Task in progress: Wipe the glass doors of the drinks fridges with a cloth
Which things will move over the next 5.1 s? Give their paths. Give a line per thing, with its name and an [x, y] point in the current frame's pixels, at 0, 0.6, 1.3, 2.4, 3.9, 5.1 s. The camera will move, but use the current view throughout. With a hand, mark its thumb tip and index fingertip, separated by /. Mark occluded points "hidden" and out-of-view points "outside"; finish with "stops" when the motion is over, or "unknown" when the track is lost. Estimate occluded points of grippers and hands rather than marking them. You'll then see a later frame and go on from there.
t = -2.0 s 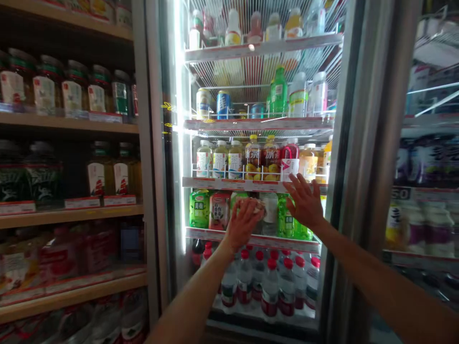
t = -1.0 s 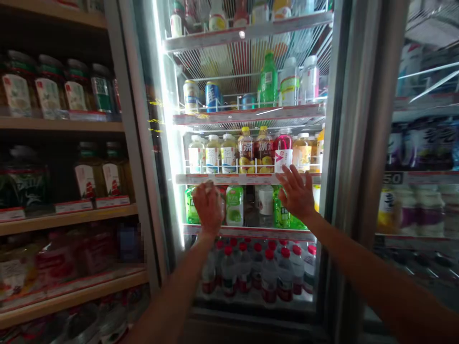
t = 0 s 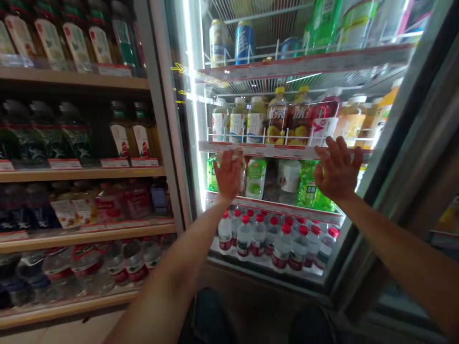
small beige cleaning cloth: [233, 159] [209, 124] [247, 116] [248, 151] [245, 171] [221, 134]
left hand: [237, 170]/[240, 157] [222, 133]/[216, 118] [253, 128]/[256, 111] [253, 162]/[255, 148] [251, 184]/[257, 171] [232, 145]/[228, 130]

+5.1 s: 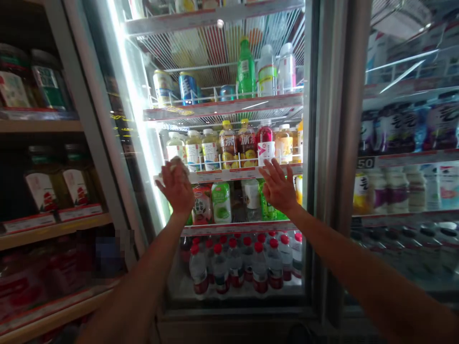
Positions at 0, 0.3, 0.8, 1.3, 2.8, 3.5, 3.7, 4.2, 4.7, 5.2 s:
small beige cleaning cloth: [174, 169] [223, 168] [214, 165] [186, 162] [216, 162] [204, 164] [203, 161] [249, 161] [273, 167] [296, 173]
left hand: [188, 178]/[182, 164] [231, 179]/[237, 168] [222, 178]/[226, 165] [196, 172]/[192, 157] [221, 175]/[227, 163] [191, 176]/[181, 158] [194, 188]/[188, 171] [212, 190]/[189, 170] [210, 191]/[189, 171] unknown
right hand: [266, 183]/[258, 169] [266, 183]/[258, 168] [265, 183]/[258, 169] [265, 183]/[258, 169] [265, 184]/[257, 168] [203, 179]/[196, 164] [202, 176]/[195, 168] [241, 170]/[242, 161] unknown

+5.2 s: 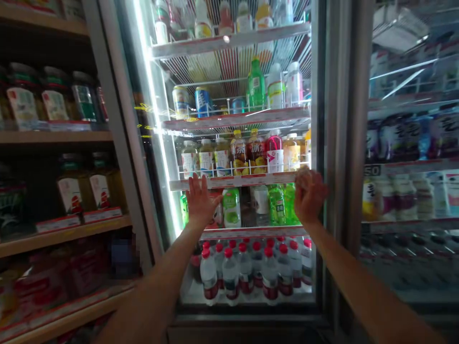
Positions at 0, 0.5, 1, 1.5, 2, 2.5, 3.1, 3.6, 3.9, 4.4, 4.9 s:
small beige cleaning cloth: [306, 179] [278, 186] [259, 196] [249, 213] [244, 220] [260, 220] [250, 226] [256, 222] [297, 192] [291, 184] [288, 177]
right hand: [292, 185]/[295, 175] [271, 199]/[269, 186] [263, 209]/[257, 196] [254, 225]/[245, 213] [248, 231]/[238, 219] [262, 234]/[255, 219] [256, 237]/[245, 225] [262, 233]/[253, 220] [287, 205]/[287, 190] [283, 197]/[281, 183] [284, 188]/[282, 174]

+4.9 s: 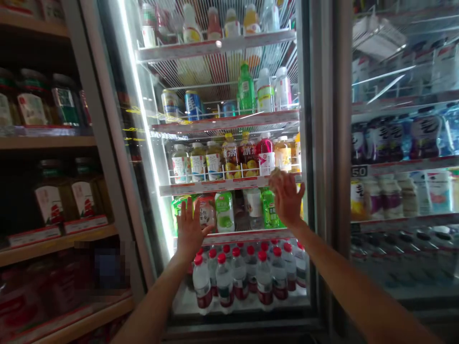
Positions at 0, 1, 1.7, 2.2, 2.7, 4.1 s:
small beige cleaning cloth: [279, 181] [252, 184] [272, 154] [242, 167] [230, 171] [289, 156]
right hand: [275, 191]/[273, 177] [255, 191]/[245, 182] [264, 167]/[259, 153] [244, 179]/[235, 169] [235, 182]/[224, 172] [277, 172]/[275, 157]

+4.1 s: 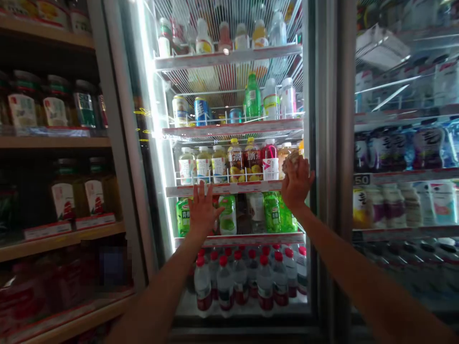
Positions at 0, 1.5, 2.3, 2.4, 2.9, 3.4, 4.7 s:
small beige cleaning cloth: [293, 162] [285, 182] [249, 196] [237, 206] [245, 197] [249, 183] [252, 169]
left hand: [223, 205]/[211, 184] [222, 212]/[212, 190] [221, 213]/[212, 191] [221, 214]/[212, 192] [221, 215]/[212, 193] [221, 215]/[213, 194] [217, 203]/[206, 183]
right hand: [281, 178]/[279, 163] [278, 197]/[271, 184] [253, 208]/[243, 196] [244, 216]/[232, 208] [248, 208]/[238, 197] [251, 196]/[243, 185] [253, 182]/[244, 170]

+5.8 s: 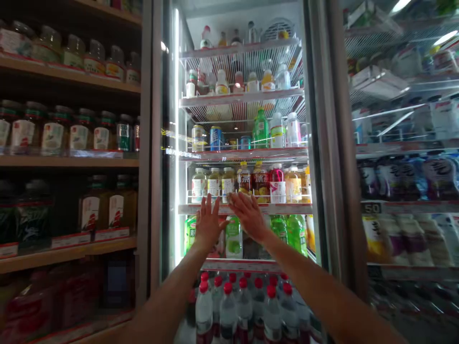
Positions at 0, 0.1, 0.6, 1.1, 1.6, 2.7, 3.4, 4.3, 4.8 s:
small beige cleaning cloth: [237, 201] [250, 196] [248, 200] [258, 199] [277, 196] [283, 215] [248, 235] [289, 239] [294, 243]
right hand: [241, 209]/[231, 199] [253, 208]/[243, 198] [252, 213]/[241, 202] [263, 211]/[255, 197] [278, 211]/[276, 195] [283, 226]/[278, 212] [255, 246]/[243, 236] [288, 253]/[281, 236] [290, 258]/[285, 240]

